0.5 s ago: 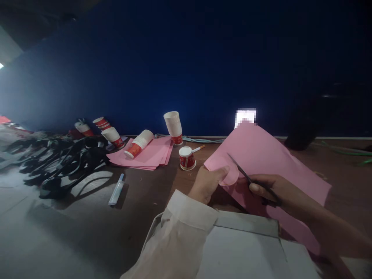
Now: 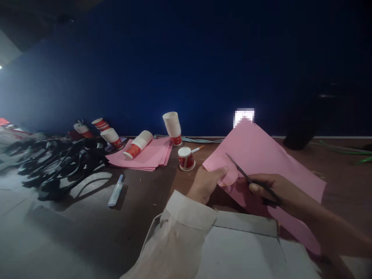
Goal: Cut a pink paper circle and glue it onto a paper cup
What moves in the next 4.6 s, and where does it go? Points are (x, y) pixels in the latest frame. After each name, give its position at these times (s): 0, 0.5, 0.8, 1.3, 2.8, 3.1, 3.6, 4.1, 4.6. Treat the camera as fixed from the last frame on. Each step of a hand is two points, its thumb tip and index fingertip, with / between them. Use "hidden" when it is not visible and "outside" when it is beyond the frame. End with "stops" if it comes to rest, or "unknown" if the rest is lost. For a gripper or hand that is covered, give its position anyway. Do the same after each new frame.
large pink paper sheet: (266, 167) (265, 167) (265, 167) (265, 166) (272, 169) stops
right hand: (244, 185)/(236, 182) (245, 185)/(237, 183) (246, 188)/(238, 184) (246, 186)/(238, 182) (239, 186)/(234, 188) (239, 185)/(236, 190) stops

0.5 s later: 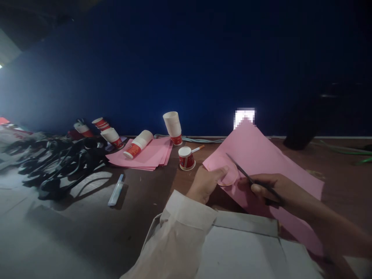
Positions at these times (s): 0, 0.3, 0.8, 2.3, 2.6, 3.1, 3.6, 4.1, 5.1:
large pink paper sheet: (266, 167) (266, 167) (266, 166) (273, 169) (274, 169) stops
right hand: (245, 185)/(238, 183) (246, 188)/(238, 184) (246, 186)/(238, 182) (239, 186)/(234, 187) (239, 185)/(236, 190) (239, 185)/(236, 190) (240, 182)/(239, 191) (239, 185)/(238, 190) (240, 185)/(236, 187)

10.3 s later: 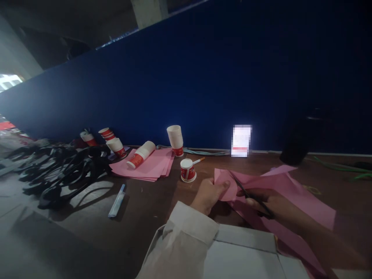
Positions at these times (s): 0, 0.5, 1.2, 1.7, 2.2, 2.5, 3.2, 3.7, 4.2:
large pink paper sheet: (278, 188) (279, 188) (279, 188) (279, 187) (276, 187) (275, 188) (273, 189) (270, 188) (269, 188)

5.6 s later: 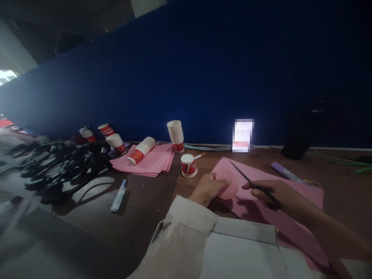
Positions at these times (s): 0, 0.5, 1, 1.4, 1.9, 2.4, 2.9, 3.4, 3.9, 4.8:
black-handled scissors: (253, 184) (251, 176) (253, 177) (254, 175) (251, 172) (246, 172) (246, 175) stops
round pink paper cutout: (228, 184) (232, 186) (233, 183) (232, 175) (221, 164) (227, 159) stops
left hand: (237, 179)/(231, 181) (239, 191)/(237, 186) (236, 181)/(232, 180) (235, 173)/(231, 173) (228, 164)/(223, 169) (233, 160)/(228, 165) (235, 161)/(232, 166) (236, 162)/(232, 167) unknown
right hand: (247, 189)/(243, 188) (241, 187)/(239, 175) (240, 183)/(241, 176) (240, 181)/(245, 182) (242, 174)/(239, 172) (240, 173)/(236, 171) stops

